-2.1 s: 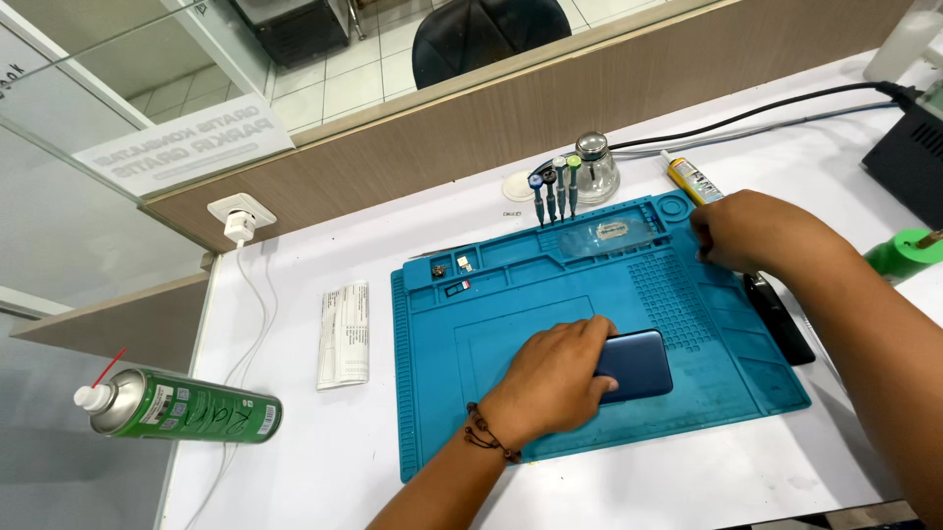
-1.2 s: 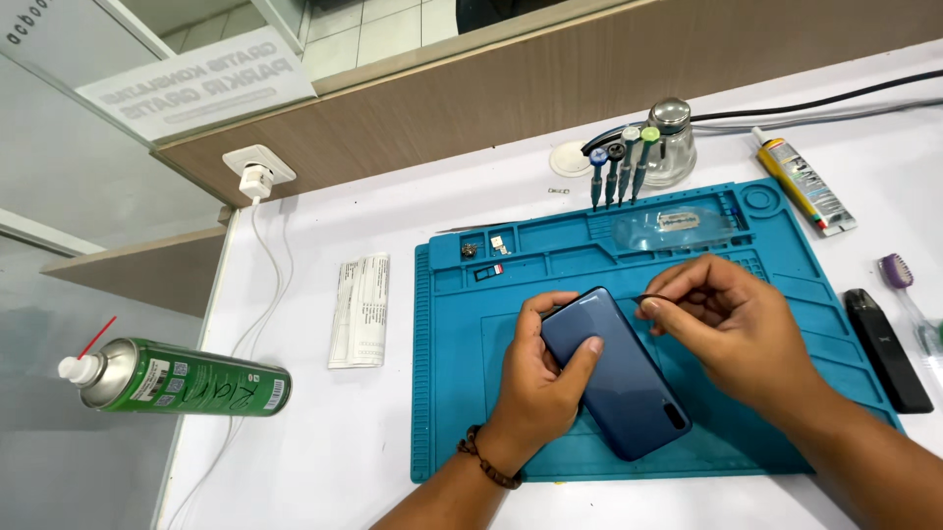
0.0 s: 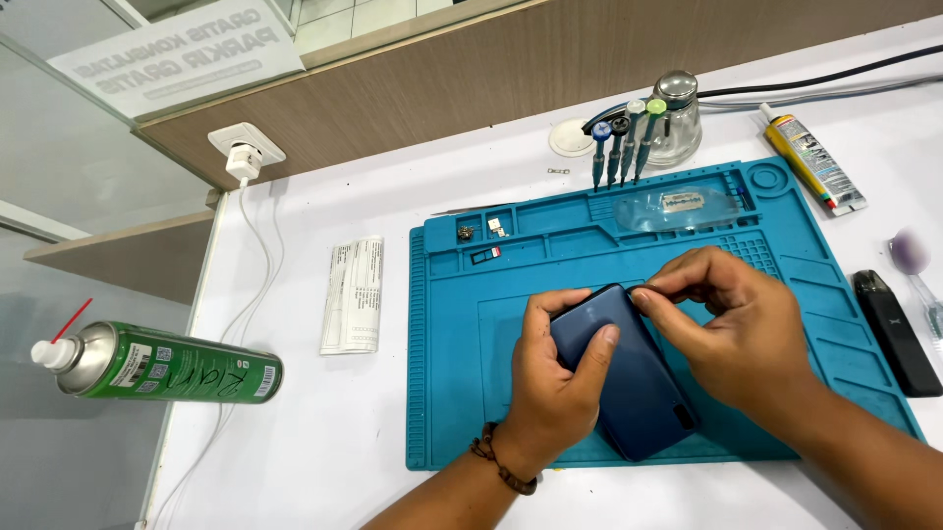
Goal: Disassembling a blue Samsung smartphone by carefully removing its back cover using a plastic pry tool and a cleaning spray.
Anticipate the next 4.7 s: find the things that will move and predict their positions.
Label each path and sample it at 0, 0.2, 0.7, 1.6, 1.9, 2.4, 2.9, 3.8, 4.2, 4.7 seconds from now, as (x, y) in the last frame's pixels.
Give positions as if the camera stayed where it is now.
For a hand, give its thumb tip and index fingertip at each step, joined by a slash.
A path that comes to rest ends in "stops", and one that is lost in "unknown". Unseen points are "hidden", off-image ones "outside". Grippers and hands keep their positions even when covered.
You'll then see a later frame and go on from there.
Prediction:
blue Samsung smartphone: (626, 372) (628, 377) (622, 370) (613, 385) (612, 385) (616, 383) (608, 384) (605, 387) (617, 383) (603, 377)
small metal pry pick: (635, 289) (633, 292) (638, 306) (641, 350) (645, 341) (649, 321) (643, 322) (641, 324) (637, 317) (639, 289)
left hand: (614, 331)/(591, 299) (613, 328)/(589, 301) (608, 333)/(586, 304) (615, 365)/(599, 346) (617, 359)/(600, 338) (625, 336)/(617, 319) (630, 332)/(625, 323) (628, 329)/(621, 322) (629, 320)/(624, 314) (614, 294)/(607, 284)
right hand: (641, 297)/(654, 294) (641, 297)/(652, 300) (651, 312)/(666, 305) (649, 372)/(673, 371) (657, 356)/(667, 354) (659, 331)/(659, 314) (655, 327)/(653, 326) (653, 331)/(645, 334) (648, 322)/(640, 322) (693, 294)/(675, 242)

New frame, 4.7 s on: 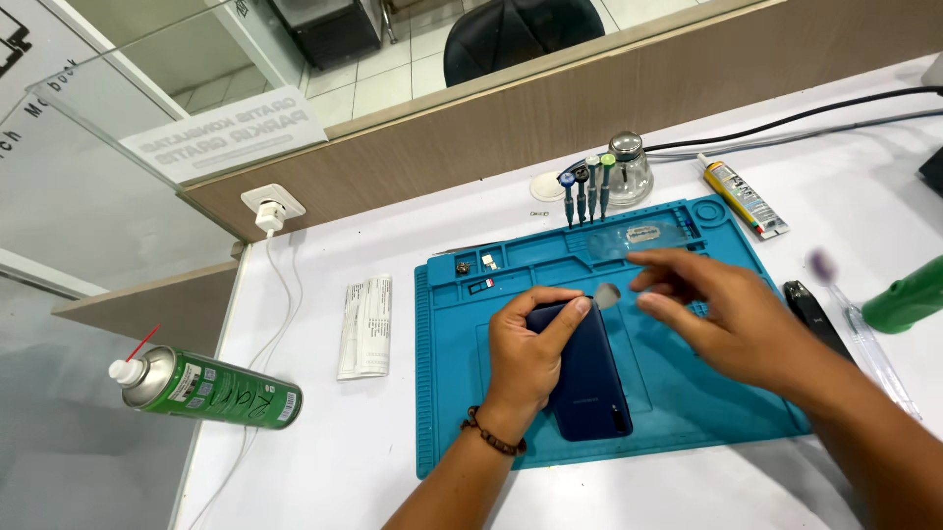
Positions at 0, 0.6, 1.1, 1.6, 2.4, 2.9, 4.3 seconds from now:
blue Samsung smartphone: (584, 370) (574, 368) (572, 379) (572, 379) (571, 379) (564, 374) (566, 371)
small metal pry pick: (606, 296) (580, 285) (578, 295) (579, 295) (575, 296) (564, 290) (570, 290)
left hand: (586, 301)/(581, 294) (559, 293)/(557, 289) (557, 301)/(554, 299) (559, 302)/(556, 299) (556, 302)/(553, 299) (546, 293)/(544, 292) (551, 296)/(548, 293)
right hand: (649, 298)/(633, 260) (839, 425)/(859, 399) (835, 356)/(856, 347) (857, 371)/(835, 333) (742, 345)/(717, 329) (686, 420)/(687, 394) (758, 507)/(757, 438)

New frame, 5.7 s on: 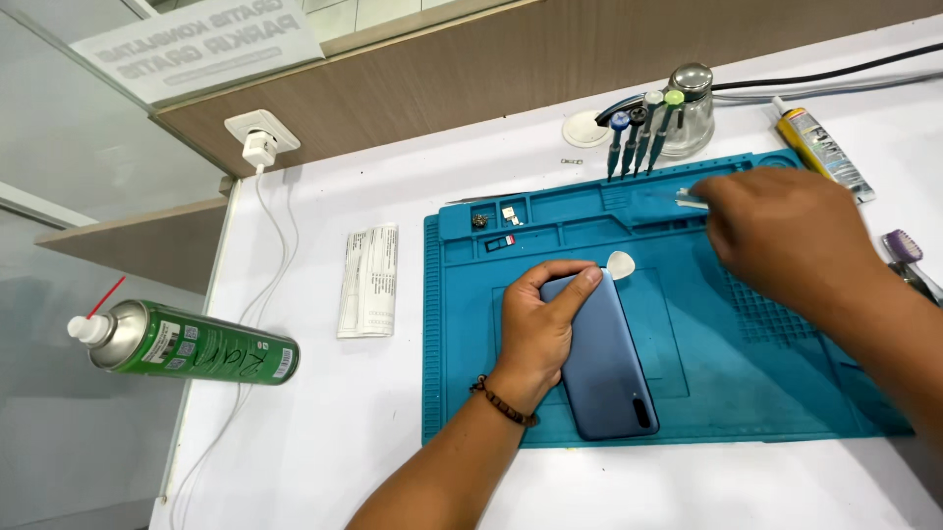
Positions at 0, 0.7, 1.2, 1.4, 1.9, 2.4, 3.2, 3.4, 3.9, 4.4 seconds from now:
small metal pry pick: (620, 265) (634, 268) (634, 268) (635, 267) (654, 258) hidden hidden hidden hidden hidden
clear plastic pry sheet: (670, 203) (646, 256) (644, 258) (645, 257) (646, 259) (654, 263) (663, 263) (656, 267) stops
left hand: (598, 269)/(595, 263) (609, 275)/(605, 265) (612, 274)/(609, 266) (613, 273)/(610, 265) (615, 272)/(614, 264) (608, 272)/(604, 266) (623, 282)/(605, 269) (622, 281)/(604, 277) (621, 278)/(607, 279) (629, 285)/(614, 286)
right hand: (712, 216)/(700, 195) (655, 262)/(641, 249) (645, 272)/(637, 252) (642, 273)/(637, 252) (659, 258)/(631, 239) (716, 220)/(685, 224) (644, 274)/(645, 278) (638, 278)/(635, 280) (632, 272)/(634, 279) (637, 279)/(639, 291)

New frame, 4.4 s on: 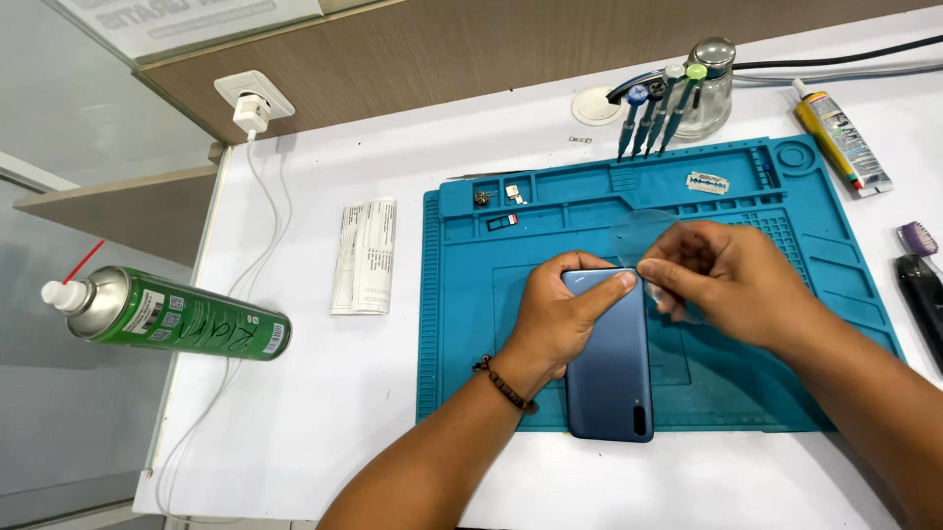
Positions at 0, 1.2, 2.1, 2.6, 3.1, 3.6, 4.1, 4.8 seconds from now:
blue Samsung smartphone: (607, 355) (605, 351) (605, 354) (601, 356) (608, 356) (617, 304) (599, 353) (595, 358)
green contact cleaner spray can: (183, 319) (183, 319) (183, 319) (183, 319) (183, 319) (108, 325) (844, 345) (823, 377)
clear plastic pry sheet: (656, 258) (669, 255) (668, 259) (659, 261) (681, 267) (664, 260) (663, 263) (653, 261)
left hand: (634, 274)/(617, 274) (629, 280)/(615, 283) (633, 284)/(616, 288) (633, 286)/(615, 292) (627, 284)/(599, 298) (619, 286)/(606, 286) (623, 283)/(602, 291) (620, 286)/(612, 286)
right hand: (641, 268)/(642, 280) (657, 269)/(658, 275) (655, 269)/(659, 277) (644, 273)/(648, 281) (643, 216)/(658, 140) (83, 376)/outside (867, 118)/(771, 128) (756, 296)/(718, 243)

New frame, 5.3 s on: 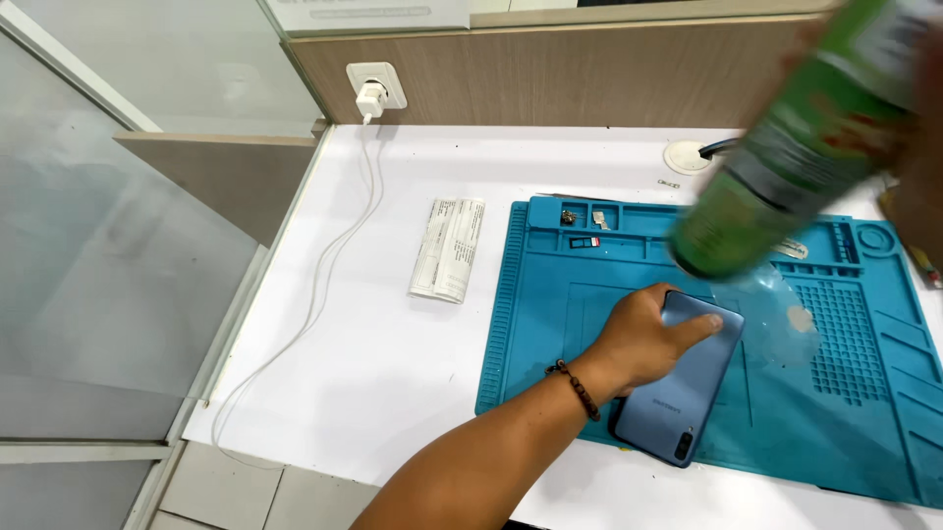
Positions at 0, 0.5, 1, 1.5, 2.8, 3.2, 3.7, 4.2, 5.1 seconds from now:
green contact cleaner spray can: (796, 147) (568, 107) stops
clear plastic pry sheet: (769, 312) (770, 312) (772, 312) (755, 315) (737, 302) (742, 301) (755, 296) (747, 294) (744, 293)
left hand: (715, 318)/(694, 321) (726, 318)/(702, 326) (725, 319)/(710, 325) (724, 328)/(704, 327) (723, 328)/(701, 329) (726, 324)/(706, 325) (717, 316)/(704, 331) (719, 318)/(703, 333) (725, 325)/(699, 340)
right hand: (817, 27)/(845, 21) (534, 80)/(586, 28) (647, 144)/(684, 55) (736, 321)/(746, 333) (722, 313)/(723, 320) (726, 318)/(729, 322) (743, 316)/(747, 322) (734, 306)/(739, 314) (734, 312)/(737, 322)

